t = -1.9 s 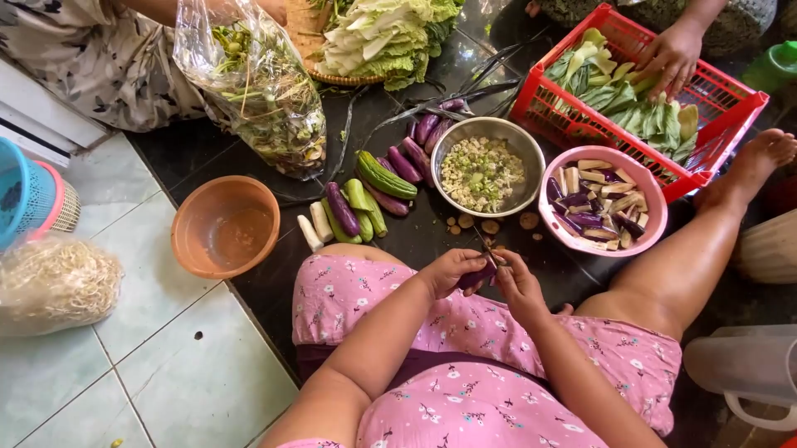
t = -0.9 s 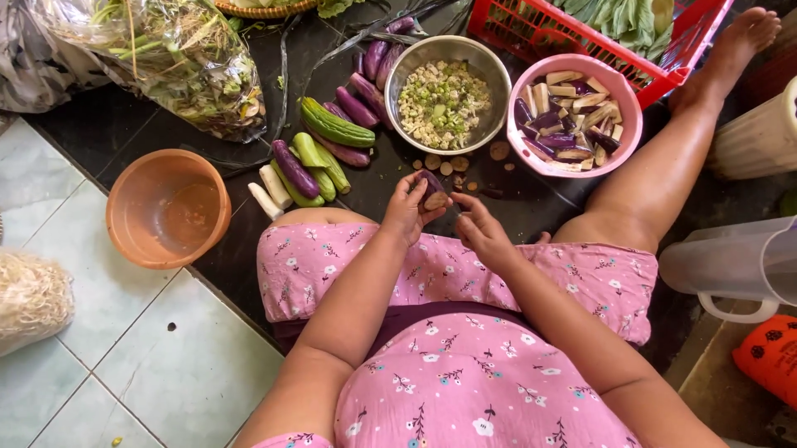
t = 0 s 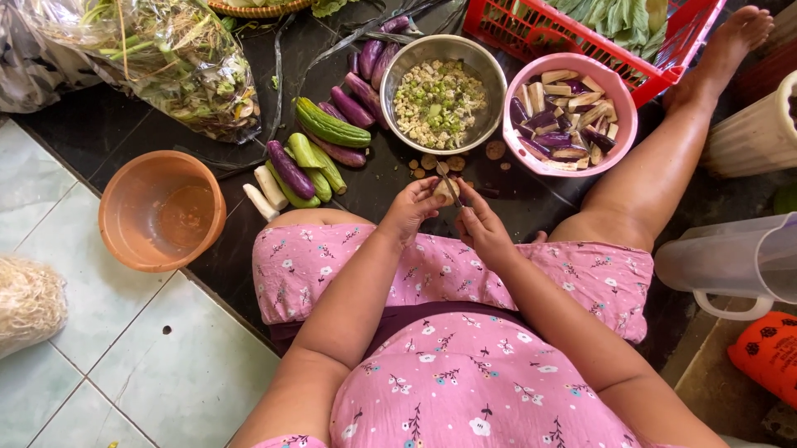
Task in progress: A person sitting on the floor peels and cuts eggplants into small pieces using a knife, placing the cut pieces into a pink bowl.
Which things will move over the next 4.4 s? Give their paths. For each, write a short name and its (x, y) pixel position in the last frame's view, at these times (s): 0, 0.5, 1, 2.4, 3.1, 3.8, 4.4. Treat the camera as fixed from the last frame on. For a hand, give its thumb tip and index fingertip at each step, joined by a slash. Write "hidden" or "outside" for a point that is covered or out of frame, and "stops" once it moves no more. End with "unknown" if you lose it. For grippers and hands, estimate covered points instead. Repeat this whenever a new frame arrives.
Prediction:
short purple eggplant piece: (443, 190) (441, 185) (435, 180) (452, 192) (458, 190) (461, 197) (449, 199)
left hand: (446, 196)/(436, 177) (444, 191)/(432, 174) (448, 197)/(423, 167) (454, 205)/(439, 175) (459, 212)/(442, 173) (458, 219)/(447, 177) (463, 206)/(454, 212)

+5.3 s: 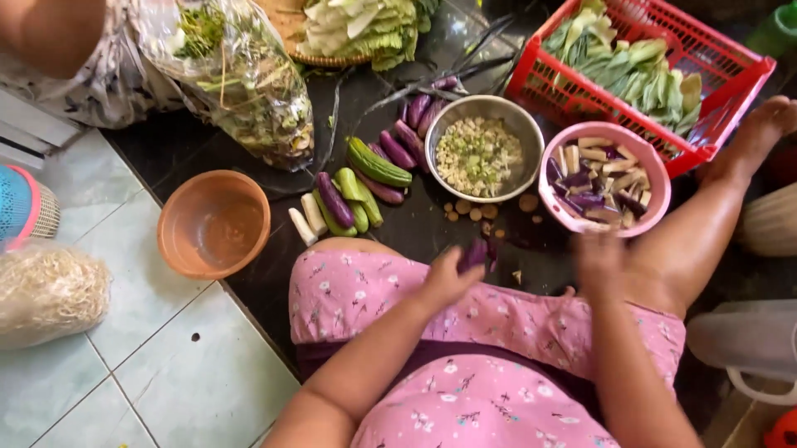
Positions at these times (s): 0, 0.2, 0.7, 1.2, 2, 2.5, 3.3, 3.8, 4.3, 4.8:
knife with teal handle: (509, 240) (514, 238) (509, 236) (506, 243) (517, 237) (504, 239) (484, 252) (483, 251) (483, 256) (486, 260)
short purple eggplant piece: (474, 256) (489, 246) (487, 249) (484, 250) (491, 252) (483, 254) (462, 238) (463, 239) (467, 241) (471, 246)
left hand: (480, 272)/(470, 264) (497, 261)/(478, 250) (488, 276)/(479, 244) (483, 247)/(483, 249) (485, 258)/(478, 251) (488, 265)/(483, 253) (467, 241)/(454, 221) (468, 244)/(455, 224) (468, 243)/(458, 226) (472, 249)/(466, 231)
right hand: (586, 241)/(587, 224) (505, 261)/(504, 251) (495, 258)/(506, 238) (484, 265)/(508, 232) (514, 265)/(519, 233) (503, 263)/(509, 233) (492, 268)/(484, 243) (490, 266)/(483, 245) (491, 269)/(487, 243) (494, 272)/(490, 246)

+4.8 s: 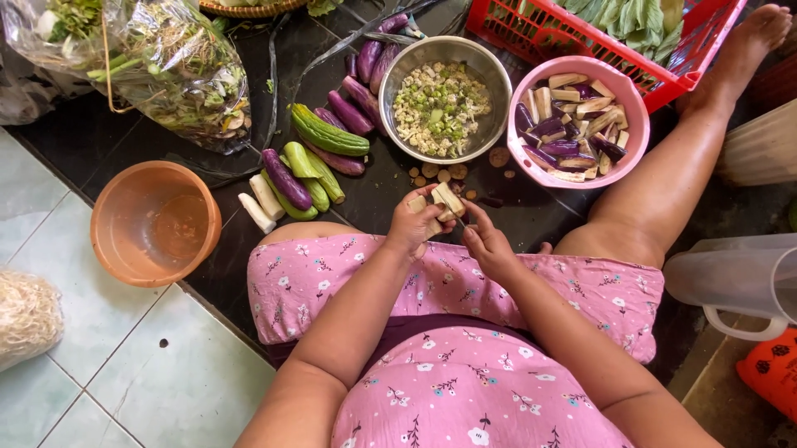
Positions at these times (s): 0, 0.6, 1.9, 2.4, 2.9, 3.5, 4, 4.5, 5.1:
knife with teal handle: (458, 218) (459, 219) (466, 223) (548, 159) (503, 185) (451, 218) stops
short purple eggplant piece: (442, 203) (449, 211) (453, 220) (445, 211) (439, 221) (424, 199) (427, 200) stops
left hand: (443, 207)/(436, 187) (451, 217)/(448, 193) (456, 223)/(453, 204) (452, 213)/(444, 191) (446, 203)/(439, 188) (421, 194)/(412, 184) (421, 193)/(411, 180) (424, 196)/(419, 185) (424, 195)/(421, 187)
right hand: (468, 230)/(462, 202) (463, 227)/(454, 193) (468, 226)/(461, 194) (574, 153)/(525, 176) (482, 200)/(501, 159) (463, 224)/(453, 198) (461, 229)/(448, 204) stops

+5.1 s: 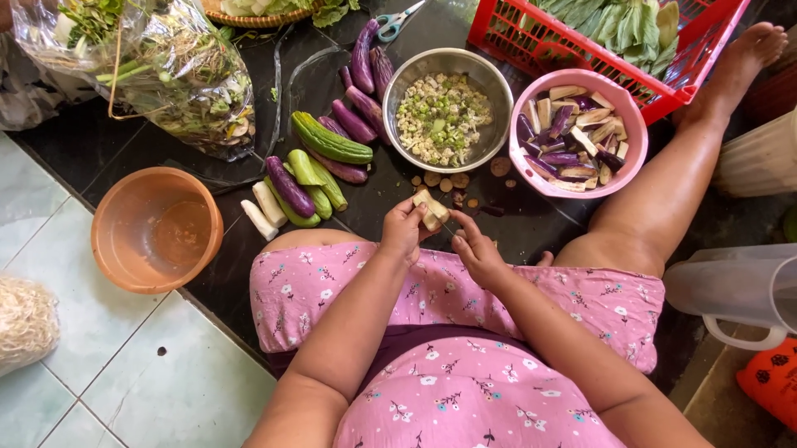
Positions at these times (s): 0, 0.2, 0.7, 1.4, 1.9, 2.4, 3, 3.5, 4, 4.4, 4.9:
knife with teal handle: (446, 225) (447, 225) (445, 228) (448, 228) (448, 225) (443, 215) (440, 202) (520, 185) (598, 168) (593, 143) (588, 140)
short purple eggplant piece: (431, 209) (431, 209) (430, 211) (433, 213) (439, 219) (444, 222) (443, 222) (439, 221) (516, 166) hidden hidden
left hand: (424, 202)/(421, 194) (426, 203)/(424, 194) (418, 206)/(420, 192) (422, 206)/(426, 192) (429, 209)/(433, 197) (435, 213)/(438, 202) (436, 209)/(438, 206) (437, 206)/(442, 201) (496, 147)/(506, 147) (452, 188)/(457, 176) (410, 189)/(408, 182)
right hand: (457, 240)/(448, 212) (456, 236)/(447, 212) (450, 239)/(443, 211) (452, 240)/(444, 207) (452, 237)/(445, 207) (454, 233)/(448, 200) (455, 231)/(450, 197) (468, 216)/(465, 188) (603, 167)/(603, 161) (592, 169)/(600, 148) (614, 153)/(604, 150)

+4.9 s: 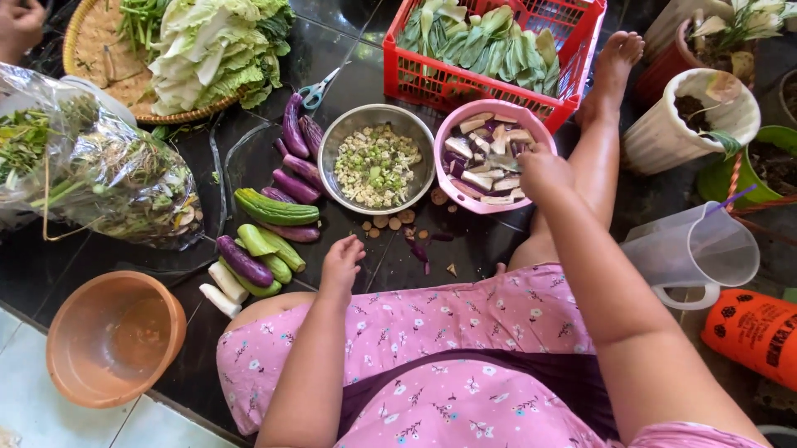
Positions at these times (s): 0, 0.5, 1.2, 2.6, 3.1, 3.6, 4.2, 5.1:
knife with teal handle: (504, 163) (514, 169) (540, 184) (504, 169) (499, 183) (493, 177) (531, 198) (486, 159)
left hand: (356, 242)/(354, 235) (373, 250)/(367, 241) (381, 255)/(374, 244) (385, 261)/(378, 250) stops
right hand: (528, 170)/(520, 168) (529, 186)/(520, 182) (553, 148)/(611, 47) (519, 186)/(513, 180) (518, 190)/(506, 190) (514, 189)/(505, 182) (542, 209)/(533, 198) (501, 174)/(498, 165)

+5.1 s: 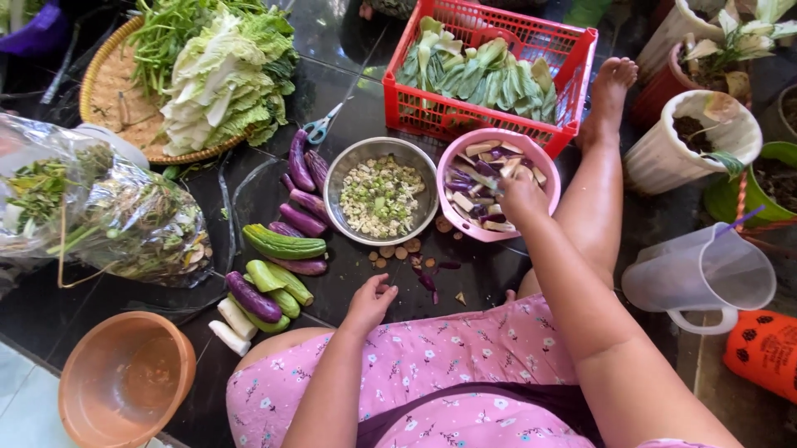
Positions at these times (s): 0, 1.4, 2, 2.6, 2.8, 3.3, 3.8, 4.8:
knife with teal handle: (488, 183) (544, 203) (524, 200) (513, 197) (507, 194) (435, 250) (397, 287) (388, 287)
long purple eggplant: (253, 297) (253, 297) (248, 288) (222, 275) (242, 260) (357, 262) (384, 273) (386, 275)
left hand: (395, 290)/(387, 278) (390, 290)/(379, 277) (239, 286)/(224, 297) (221, 294)/(220, 290) (238, 295)/(234, 270) (355, 295)/(343, 272) (372, 303)/(359, 278) (375, 310)/(358, 300)
right hand: (504, 198)/(500, 188) (542, 211)/(541, 194) (529, 214)/(530, 201) (524, 217)/(526, 201) (516, 217)/(518, 200) (454, 270)/(450, 256) (418, 308)/(424, 298) (413, 311)/(416, 303)

